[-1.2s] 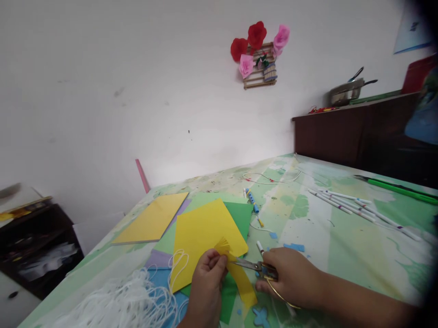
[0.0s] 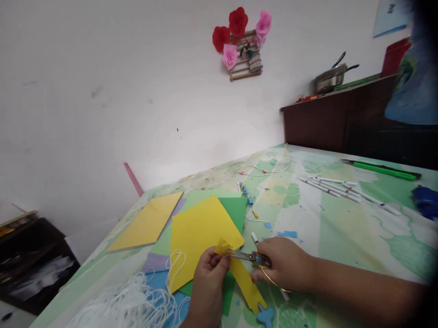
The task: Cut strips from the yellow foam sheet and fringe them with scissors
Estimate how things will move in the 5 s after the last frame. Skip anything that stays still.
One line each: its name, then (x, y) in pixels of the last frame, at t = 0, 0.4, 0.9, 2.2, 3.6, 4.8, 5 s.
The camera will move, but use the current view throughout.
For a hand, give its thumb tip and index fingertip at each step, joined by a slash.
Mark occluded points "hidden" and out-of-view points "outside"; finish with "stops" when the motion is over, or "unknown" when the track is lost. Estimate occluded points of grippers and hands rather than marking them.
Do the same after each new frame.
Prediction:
fringed yellow strip: (241, 273) (241, 276) (241, 277) (232, 278) (226, 254) (235, 264) (238, 265)
left hand: (230, 254)/(225, 247) (227, 255)/(228, 251) (227, 252)/(230, 254) (222, 250)/(223, 252) (215, 248)/(215, 246) (223, 251)/(226, 246) (228, 254)/(231, 249)
right hand: (254, 281)/(264, 264) (253, 279)/(264, 264) (254, 279)/(264, 264) (254, 276)/(267, 262) (254, 272)/(266, 261) (254, 273)/(268, 263) (256, 276)/(268, 263)

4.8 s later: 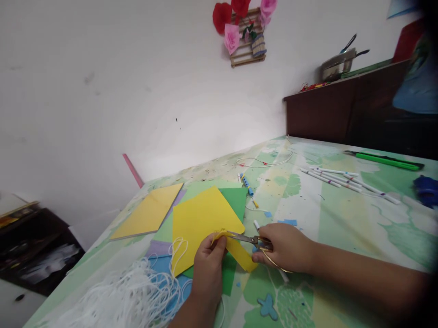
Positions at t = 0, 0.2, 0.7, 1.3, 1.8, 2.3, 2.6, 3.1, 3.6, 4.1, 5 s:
left hand: (225, 238)/(227, 233) (230, 240)/(232, 236) (234, 242)/(236, 240) (235, 241)/(235, 242) (237, 244)/(238, 242) (234, 242)/(236, 242) (234, 242)/(236, 240) (234, 241)/(233, 242) (233, 240)/(233, 238) (232, 240)/(231, 241) (230, 239)/(230, 238)
right hand: (255, 258)/(268, 248) (256, 260)/(268, 248) (255, 263)/(267, 251) (257, 267)/(268, 252) (258, 267)/(268, 252) (256, 265)/(267, 251) stops

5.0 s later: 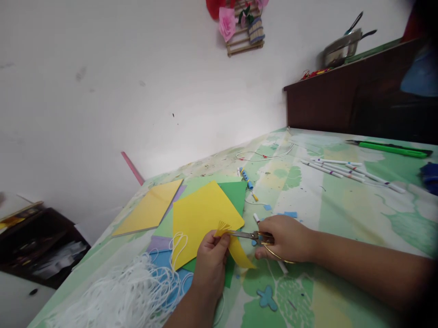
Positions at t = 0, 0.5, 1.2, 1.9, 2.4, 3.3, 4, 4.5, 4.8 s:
left hand: (229, 233)/(229, 232) (229, 234)/(229, 232) (229, 233)/(228, 232) (229, 233)/(230, 230) (227, 233)/(227, 233) (225, 234)/(226, 231) (232, 238)/(231, 239) (231, 239)/(231, 243) (231, 236)/(232, 247)

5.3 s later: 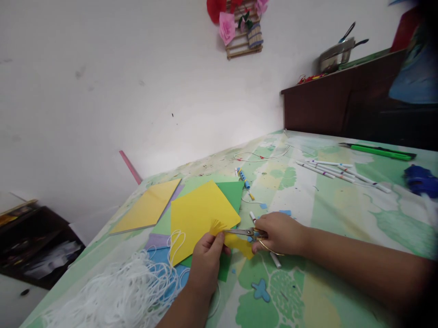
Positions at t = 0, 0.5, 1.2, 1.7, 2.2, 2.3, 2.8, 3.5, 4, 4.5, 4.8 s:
fringed yellow strip: (233, 240) (235, 242) (236, 240) (233, 240) (231, 231) (230, 229) (229, 238) (235, 243) (236, 246) stops
left hand: (223, 231)/(225, 244) (228, 234)/(231, 246) (229, 232)/(230, 247) (226, 230)/(229, 240) (226, 230)/(225, 229) (225, 229)/(223, 229) (221, 227)/(223, 232) (225, 230)/(226, 232) (227, 231)/(231, 230) (229, 232)/(232, 236) (228, 232)/(231, 232)
right hand: (253, 251)/(263, 237) (254, 254)/(263, 239) (254, 253)/(262, 237) (254, 250)/(263, 236) (255, 244)/(265, 234) (255, 243)/(266, 233) (258, 243)/(268, 234) (252, 252)/(265, 241) stops

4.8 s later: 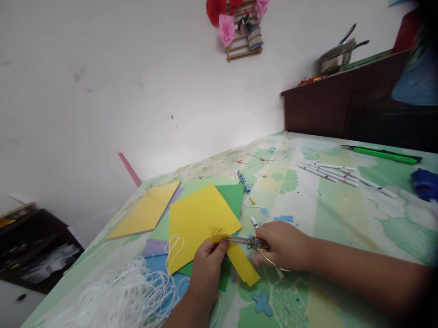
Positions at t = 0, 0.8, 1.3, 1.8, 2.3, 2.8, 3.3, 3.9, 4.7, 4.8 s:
fringed yellow strip: (236, 256) (236, 255) (235, 252) (236, 255) (236, 255) (234, 254) (235, 254) (233, 252) stops
left hand: (228, 239)/(231, 239) (227, 237)/(232, 244) (225, 236)/(232, 237) (228, 237)/(234, 243) (227, 236)/(232, 243) (227, 236)/(232, 240) (227, 237)/(233, 239) (224, 235)/(228, 239) stops
right hand: (253, 265)/(265, 248) (253, 258)/(265, 248) (252, 257)/(265, 247) (252, 257)/(265, 247) (253, 258)/(265, 247) (254, 259)/(266, 246) (254, 261)/(266, 247) (256, 257)/(267, 243) stops

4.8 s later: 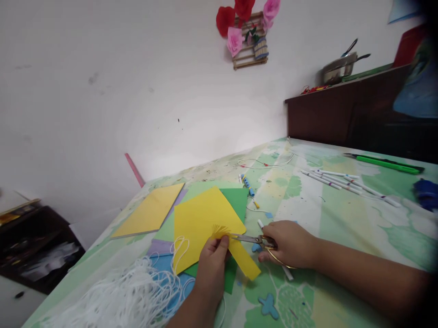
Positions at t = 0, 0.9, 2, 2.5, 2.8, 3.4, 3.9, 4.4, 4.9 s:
fringed yellow strip: (238, 251) (242, 253) (243, 254) (243, 254) (245, 257) (244, 256) (242, 255) (236, 248) (234, 246)
left hand: (228, 235)/(232, 236) (234, 238)/(237, 240) (234, 237)/(234, 244) (233, 237)/(233, 245) (235, 239)/(237, 246) (235, 240)/(238, 245) (235, 237)/(239, 239) (227, 234)/(229, 232) (225, 233)/(226, 230)

